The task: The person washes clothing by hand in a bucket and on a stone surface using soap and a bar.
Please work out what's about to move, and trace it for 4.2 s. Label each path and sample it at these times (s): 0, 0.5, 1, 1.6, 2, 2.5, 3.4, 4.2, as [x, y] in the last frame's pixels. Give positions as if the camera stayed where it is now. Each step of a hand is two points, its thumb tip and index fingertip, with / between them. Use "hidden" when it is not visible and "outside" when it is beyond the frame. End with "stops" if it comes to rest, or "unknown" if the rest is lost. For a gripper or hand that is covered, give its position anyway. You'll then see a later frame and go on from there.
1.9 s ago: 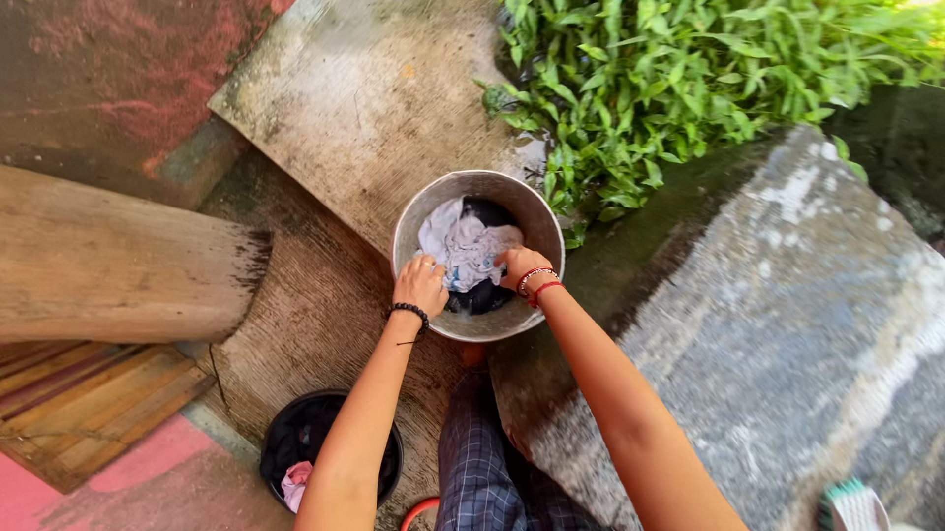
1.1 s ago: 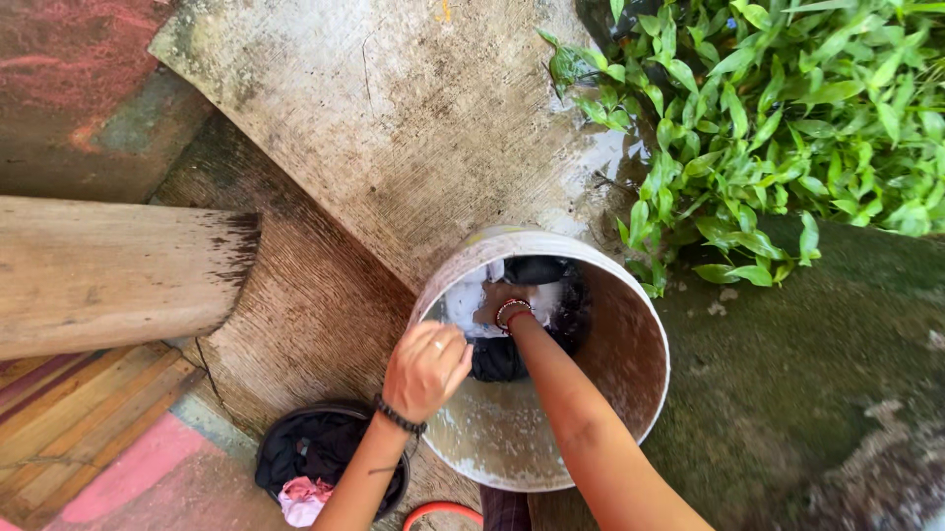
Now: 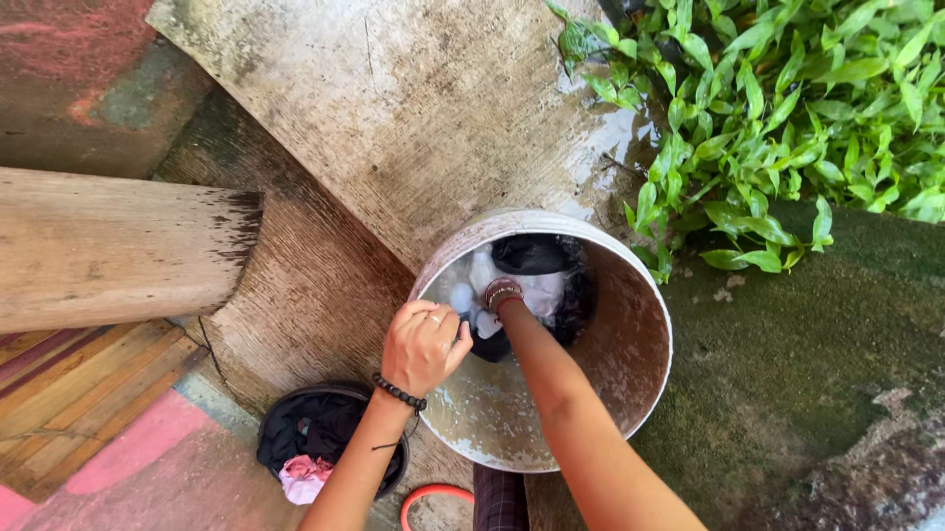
white garment with blue trim: [509, 289] [514, 286] [700, 517] outside outside outside outside outside
left hand: [466, 323]/[455, 319] [462, 314]/[466, 279] [580, 403]/[581, 293] outside/[893, 482] outside outside/[887, 529] [922, 508]/[863, 493] outside
right hand: [485, 299]/[486, 284] [517, 260]/[523, 247] outside outside outside outside outside outside

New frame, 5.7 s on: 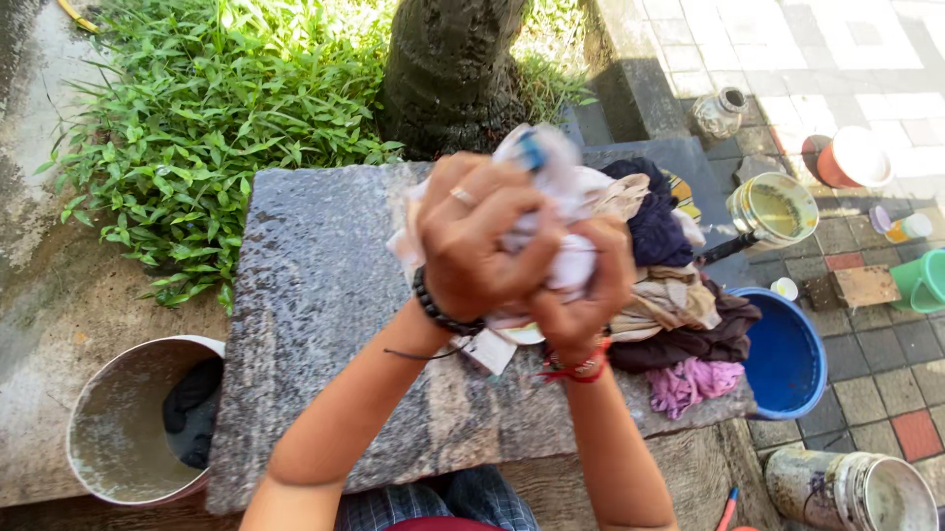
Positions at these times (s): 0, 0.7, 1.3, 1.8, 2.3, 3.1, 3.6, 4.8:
white garment with blue trim: [524, 221] [667, 239] [662, 236] [662, 249] stops
left hand: [552, 207]/[534, 205] [690, 231]/[677, 189] [674, 239]/[663, 192] [576, 240]/[576, 224] [270, 335]/[277, 324] [162, 436]/[169, 435] [183, 463]/[178, 462] [168, 456]/[164, 447]
right hand: [543, 274]/[571, 229] [665, 254]/[711, 198] [663, 250]/[700, 200] [584, 248]/[600, 212] [280, 341]/[280, 323] [191, 383]/[191, 380] [244, 400]/[248, 392] [267, 428]/[282, 421]

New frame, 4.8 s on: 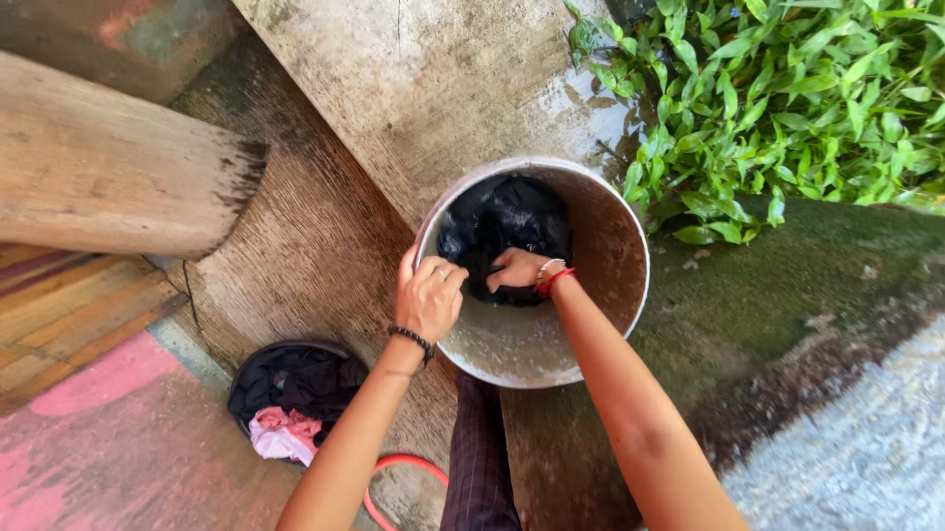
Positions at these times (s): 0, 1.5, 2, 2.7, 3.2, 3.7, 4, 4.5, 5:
black underwear: [512, 243] [579, 326] outside outside outside outside outside [828, 509] outside
left hand: [457, 287]/[463, 275] [565, 324]/[531, 254] outside outside outside outside outside/[770, 529] [835, 512]/[806, 466] outside
right hand: [494, 287]/[501, 284] [658, 334]/[642, 339] outside outside outside outside outside outside outside

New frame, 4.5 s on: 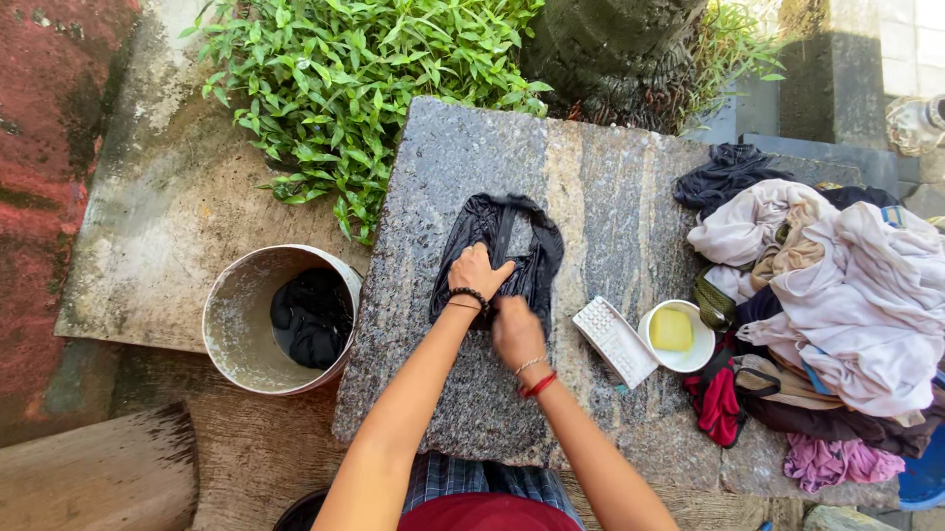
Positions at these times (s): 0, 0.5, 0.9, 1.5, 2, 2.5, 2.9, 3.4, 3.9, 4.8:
black underwear: [502, 263] [508, 295] [485, 282] [524, 237] [506, 272] [505, 279] [533, 246] [484, 310] [493, 308] [507, 282]
left hand: [510, 261]/[484, 255] [507, 291]/[500, 279] [416, 258]/[412, 250] [409, 193]/[390, 168] [462, 310]/[469, 296] [438, 303]/[444, 265] [433, 241]/[430, 193] [404, 334]/[419, 304] [484, 328]/[470, 273] [465, 301]/[471, 307]
right hand: [500, 316]/[499, 304] [513, 258]/[507, 239] [573, 273]/[571, 245] [632, 241]/[628, 223] [499, 349]/[510, 314] [567, 285]/[567, 265] [643, 228]/[655, 200] [529, 387]/[522, 370] [509, 253]/[528, 251] [542, 223]/[543, 211]

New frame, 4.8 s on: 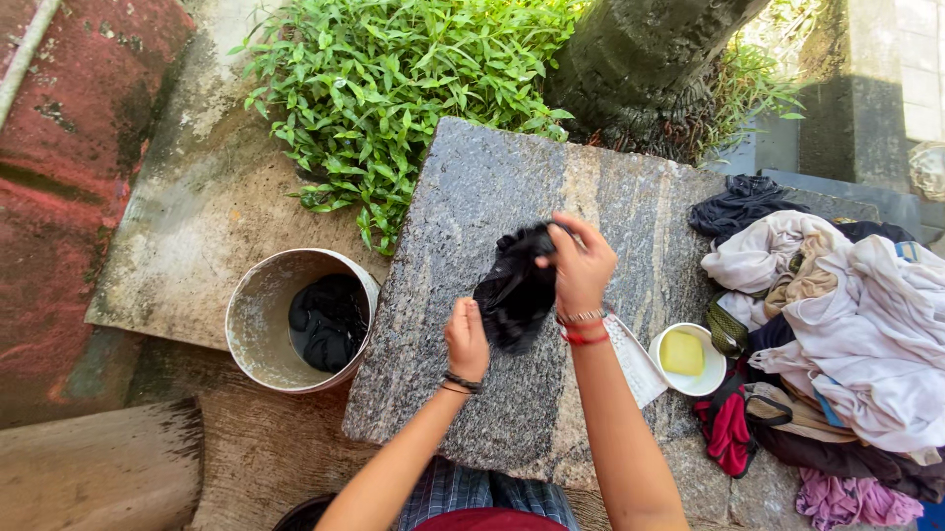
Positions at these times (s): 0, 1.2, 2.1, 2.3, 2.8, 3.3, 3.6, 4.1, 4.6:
black underwear: [517, 288] [497, 263] [484, 308] stops
left hand: [475, 305]/[480, 312] [429, 235]/[427, 218] [488, 296]/[472, 261] [491, 297]/[469, 259] [495, 299]/[471, 258] [504, 311]/[499, 271] [509, 316]/[499, 276] [513, 314]/[504, 277] [505, 312]/[503, 277]
right hand: [554, 231]/[555, 220] [595, 259]/[591, 240] [485, 289]/[502, 255] [486, 284]/[505, 252] [488, 286]/[507, 254] [499, 299]/[505, 271] [497, 301]/[504, 275] [513, 307]/[515, 285] [512, 312]/[515, 295]

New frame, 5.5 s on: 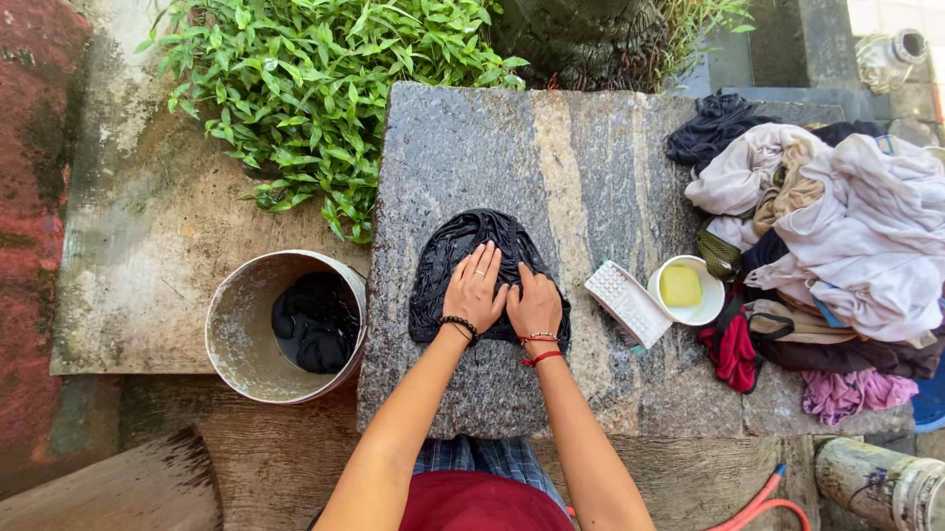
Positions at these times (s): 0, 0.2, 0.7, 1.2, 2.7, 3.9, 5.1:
black underwear: [484, 277] [485, 278] [478, 281] [485, 277] [514, 319] stops
left hand: [504, 283]/[495, 247] [505, 283]/[497, 248] [505, 283]/[495, 247] [506, 283]/[496, 248] [559, 373]/[553, 310] [532, 334]/[524, 296] [530, 340]/[522, 299]
right hand: [515, 283]/[521, 262] [516, 281]/[522, 261] [529, 288]/[537, 278] [540, 324]/[556, 321] [564, 429]/[571, 447] [534, 313]/[541, 282] [532, 315]/[541, 285]

